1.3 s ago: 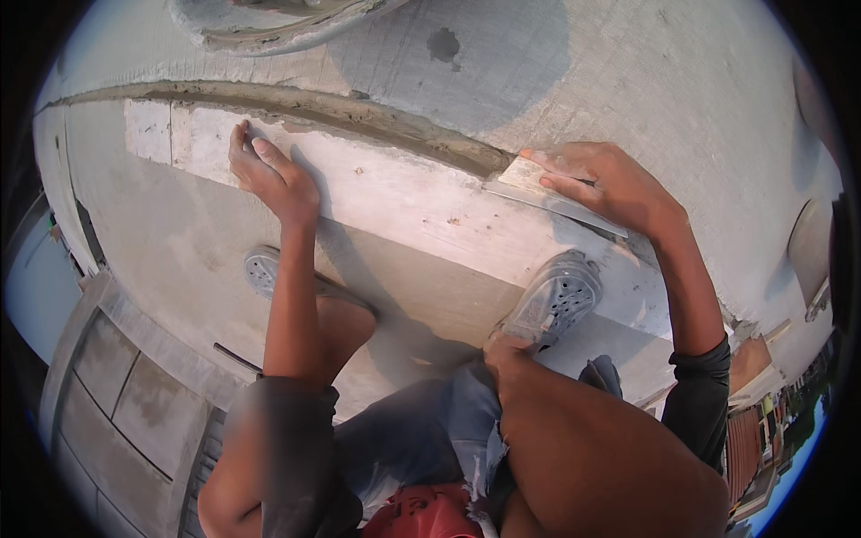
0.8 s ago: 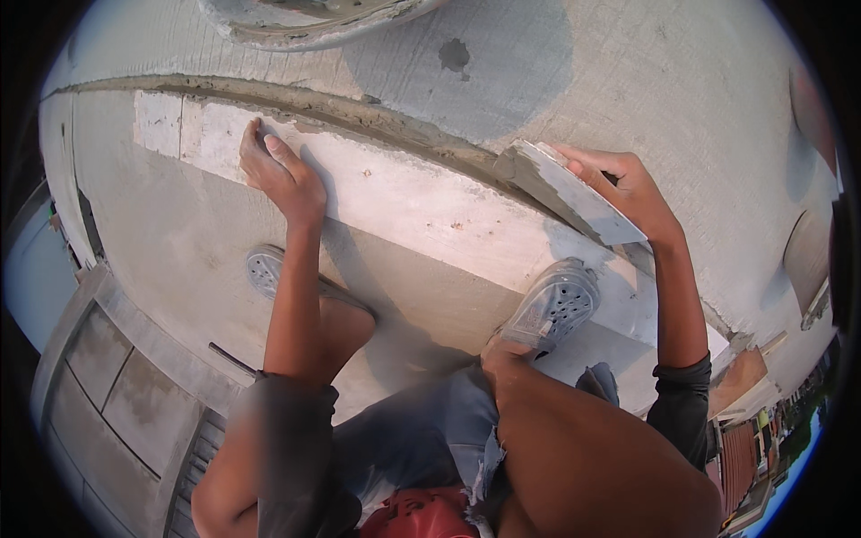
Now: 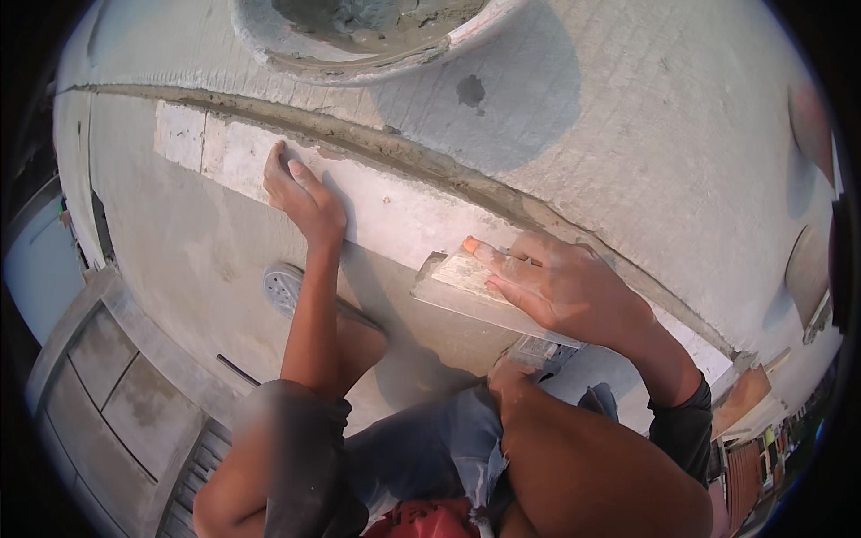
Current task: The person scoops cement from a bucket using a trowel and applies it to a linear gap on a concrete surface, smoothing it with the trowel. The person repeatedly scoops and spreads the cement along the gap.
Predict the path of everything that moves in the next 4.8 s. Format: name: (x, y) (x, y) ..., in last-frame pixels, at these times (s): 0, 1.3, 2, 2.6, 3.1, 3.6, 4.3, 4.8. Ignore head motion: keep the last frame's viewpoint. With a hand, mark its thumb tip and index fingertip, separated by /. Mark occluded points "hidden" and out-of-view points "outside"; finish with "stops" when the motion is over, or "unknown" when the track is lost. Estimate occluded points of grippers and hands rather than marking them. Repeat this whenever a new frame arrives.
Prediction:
rectangular cement trowel: (487, 296) (493, 193) (552, 178) (483, 171) (473, 170) (470, 179) (461, 181) (531, 180)
right hand: (501, 276)/(480, 234) (494, 186)/(489, 160) (576, 159)/(542, 142) (487, 190)/(484, 142) (492, 193)/(475, 145) (492, 204)/(469, 156) (481, 204)/(461, 161) (540, 209)/(523, 154)

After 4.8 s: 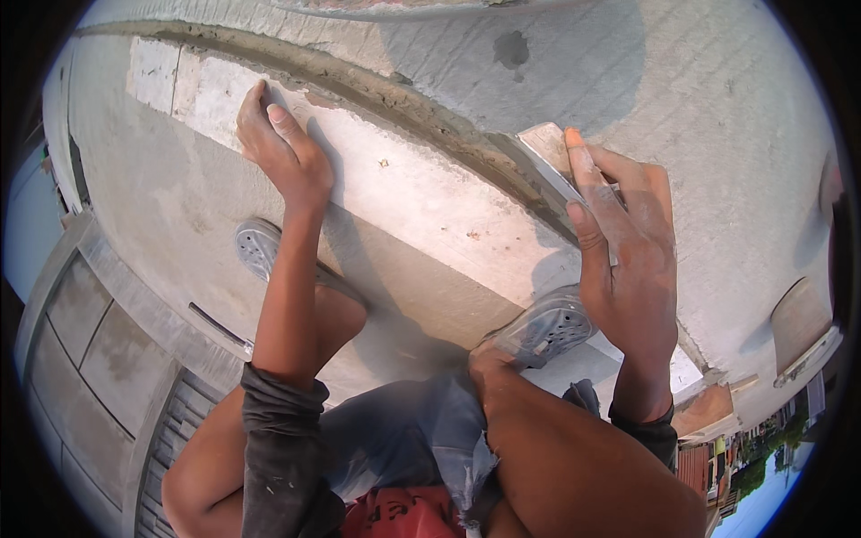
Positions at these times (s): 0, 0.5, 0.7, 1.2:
rectangular cement trowel: (568, 182) (504, 183) (598, 226) outside
left hand: (278, 107)/(263, 82) (282, 110)/(267, 86) (294, 111)/(272, 87) (329, 98)/(294, 80)
right hand: (570, 216)/(566, 149) (513, 213)/(502, 157) (625, 262)/(622, 176) outside

